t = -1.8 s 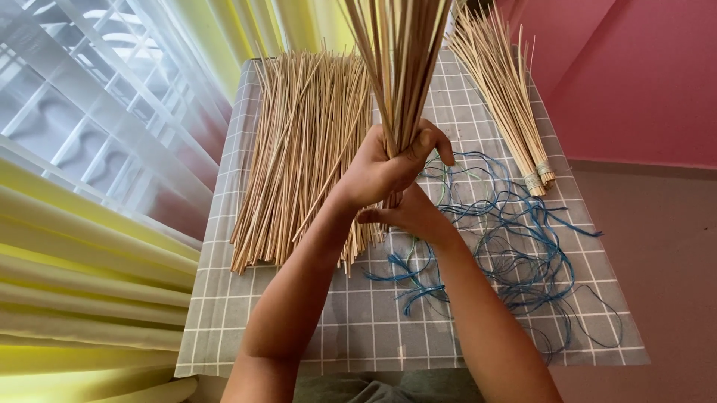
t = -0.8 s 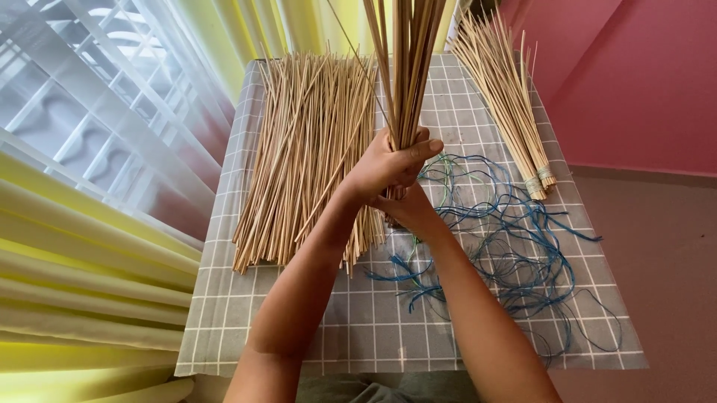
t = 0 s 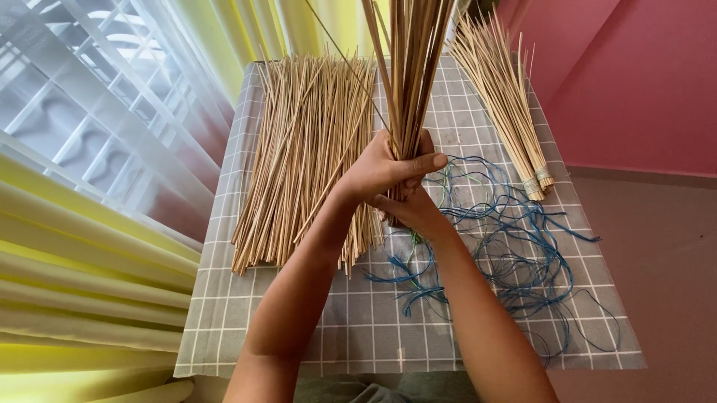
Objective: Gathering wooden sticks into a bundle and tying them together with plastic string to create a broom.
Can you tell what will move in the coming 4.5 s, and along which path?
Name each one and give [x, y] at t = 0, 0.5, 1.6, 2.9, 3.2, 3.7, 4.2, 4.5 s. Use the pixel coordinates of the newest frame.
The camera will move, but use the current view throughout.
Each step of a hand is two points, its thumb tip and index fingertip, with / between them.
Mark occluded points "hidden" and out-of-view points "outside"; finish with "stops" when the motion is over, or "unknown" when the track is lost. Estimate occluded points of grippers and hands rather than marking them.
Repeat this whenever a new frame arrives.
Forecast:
bundle of wooden sticks: [409, 81] [418, 82] [431, 81] [422, 83] [430, 84] [306, 87] [298, 86] [299, 84]
left hand: [449, 158]/[428, 168] [447, 159]/[443, 149] [455, 153]/[430, 169] [449, 169]/[416, 180] [448, 157]/[417, 176] [352, 88]/[356, 128] [341, 86]/[355, 130] [345, 83]/[354, 127]
right hand: [371, 187]/[373, 179] [373, 194]/[376, 176] [370, 197]/[372, 201] [374, 203]/[375, 184] [377, 201]/[375, 183] [362, 187]/[378, 174] [365, 186]/[379, 198] [370, 190]/[378, 203]

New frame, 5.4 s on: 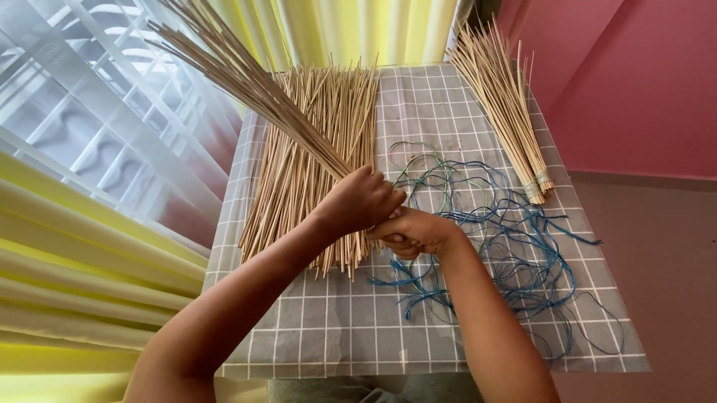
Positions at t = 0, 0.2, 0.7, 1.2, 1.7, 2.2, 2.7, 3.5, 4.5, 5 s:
bundle of wooden sticks: [289, 121] [282, 139] [264, 187] [267, 186] [266, 182] [261, 196] [261, 203] [263, 203] [272, 208] [280, 203]
left hand: [395, 200]/[389, 201] [380, 205]/[370, 213] [372, 207]/[365, 211] [378, 215]/[370, 206] [373, 212]/[375, 200] [369, 216]/[362, 214] [367, 205]/[357, 209] [381, 208]/[374, 183] [377, 207]/[371, 204] [375, 195]/[373, 192]
right hand: [370, 236]/[400, 238] [371, 239]/[398, 243] [390, 224]/[388, 205] [392, 222]/[397, 220] [392, 224]/[397, 221] [390, 215]/[388, 206] [409, 168]/[390, 185] [405, 175]/[400, 206] [406, 175]/[397, 206] [420, 146]/[426, 157]

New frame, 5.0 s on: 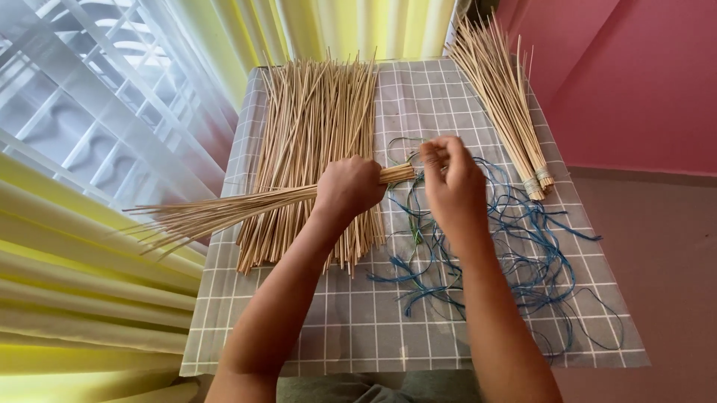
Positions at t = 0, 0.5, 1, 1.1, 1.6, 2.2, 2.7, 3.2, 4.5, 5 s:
bundle of wooden sticks: [278, 198] [278, 207] [283, 208] [286, 209] [285, 203] [283, 206] [286, 206] [289, 207] [295, 214] [297, 216]
piece of blue plastic string: [421, 154] [436, 209] [398, 207] [399, 207] [420, 135] [371, 118] [375, 122] [388, 137] [402, 156] [409, 201]
tangle of blue and green plastic strings: [499, 244] [499, 244] [499, 244] [499, 244] [499, 244] [499, 244] [464, 223] [469, 237] [450, 240] [450, 240]
left hand: [375, 190]/[372, 188] [382, 185]/[375, 191] [383, 192]/[383, 188] [384, 192]/[387, 187] [369, 162]/[371, 154] [355, 156]/[365, 145] [356, 161]/[370, 146] [374, 166]/[380, 159] [390, 188]/[397, 175] [392, 193]/[400, 175]
right hand: [422, 141]/[427, 152] [445, 204]/[439, 215] [402, 231]/[399, 226] [407, 211]/[405, 204] [433, 137]/[434, 127] [512, 346]/[525, 359] [466, 257]/[473, 266] [525, 249]/[530, 260] unknown

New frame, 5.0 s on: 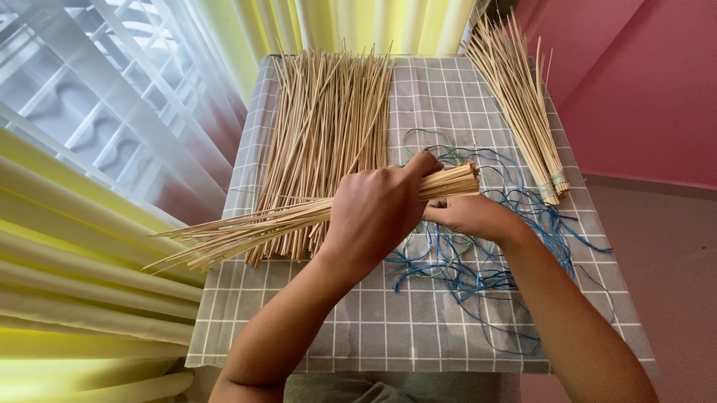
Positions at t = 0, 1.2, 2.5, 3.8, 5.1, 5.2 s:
bundle of wooden sticks: [319, 210] [292, 218] [300, 215] [317, 229] [277, 228] [272, 230]
piece of blue plastic string: [430, 201] [403, 155] [418, 163] [430, 192] [438, 205] [446, 206]
left hand: [419, 192]/[428, 174] [392, 164]/[388, 178] [397, 193]/[407, 180] [454, 221]/[446, 162] [425, 213]/[414, 194] [431, 224]/[413, 208]
right hand: [419, 213]/[428, 225] [502, 181]/[517, 95] [451, 190]/[446, 172] [436, 195]/[429, 187] [456, 221]/[451, 213] [456, 222]/[450, 213]

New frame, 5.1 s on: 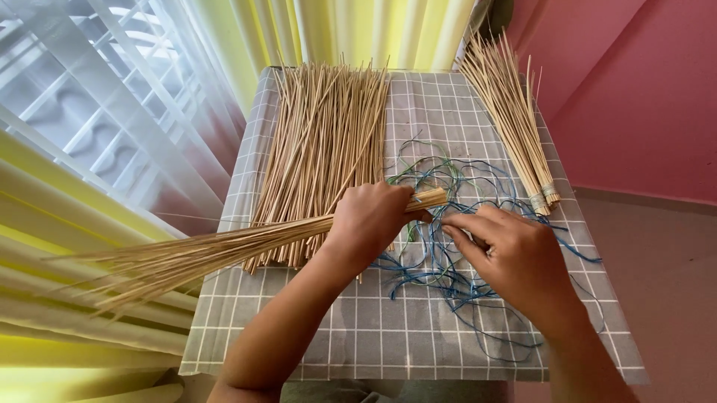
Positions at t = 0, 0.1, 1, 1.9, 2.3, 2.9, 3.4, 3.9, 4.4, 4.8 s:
bundle of wooden sticks: [274, 235] [269, 237] [268, 233] [282, 247] [266, 241] [256, 242] [277, 247] [261, 242] [256, 244] [265, 254]
piece of blue plastic string: [432, 213] [440, 214] [404, 206] [431, 237] [409, 217] [413, 223] [426, 243] [410, 229] [410, 227] [426, 238]
left hand: [419, 221]/[409, 203] [425, 232]/[407, 216] [409, 226]/[393, 213] [435, 265]/[416, 246] [410, 240]/[395, 225] [417, 241]/[386, 240] [427, 270]/[411, 251] [400, 251]/[394, 235] [418, 247]/[382, 242] [437, 262]/[398, 256]
right hand: [449, 228]/[445, 220] [449, 229]/[444, 221] [426, 242]/[419, 235] [429, 223]/[426, 220] [423, 238]/[425, 237] [421, 237]/[416, 224] [425, 227]/[419, 223] [418, 247]/[416, 243] [424, 262]/[428, 259] [440, 228]/[435, 213]

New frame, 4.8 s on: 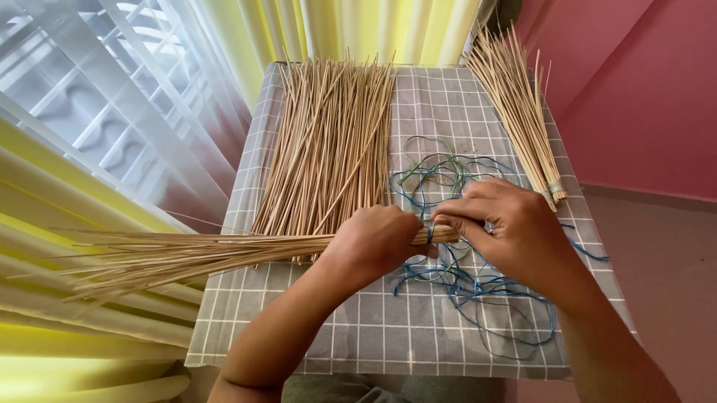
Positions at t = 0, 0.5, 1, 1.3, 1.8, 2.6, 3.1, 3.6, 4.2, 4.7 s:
bundle of wooden sticks: [269, 247] [271, 245] [259, 246] [277, 253] [261, 244] [281, 255] [260, 244] [246, 246] [281, 258] [249, 245]
piece of blue plastic string: [429, 233] [425, 236] [415, 220] [434, 238] [412, 221] [442, 244] [423, 228] [403, 204] [446, 252] [409, 216]
left hand: [440, 257]/[401, 251] [423, 260]/[409, 243] [421, 237]/[389, 233] [443, 261]/[403, 253] [408, 243]/[395, 230] [448, 266]/[410, 258] [420, 253]/[402, 238] [416, 225]/[376, 224] [450, 276]/[413, 267] [392, 235]/[389, 225]
right hand: [443, 223]/[438, 208] [431, 236]/[425, 228] [429, 261]/[427, 252] [451, 223]/[436, 212] [418, 240]/[410, 236] [459, 216]/[442, 211] [434, 230]/[428, 223] [425, 274]/[419, 259] [446, 221]/[440, 210] [423, 264]/[419, 254]

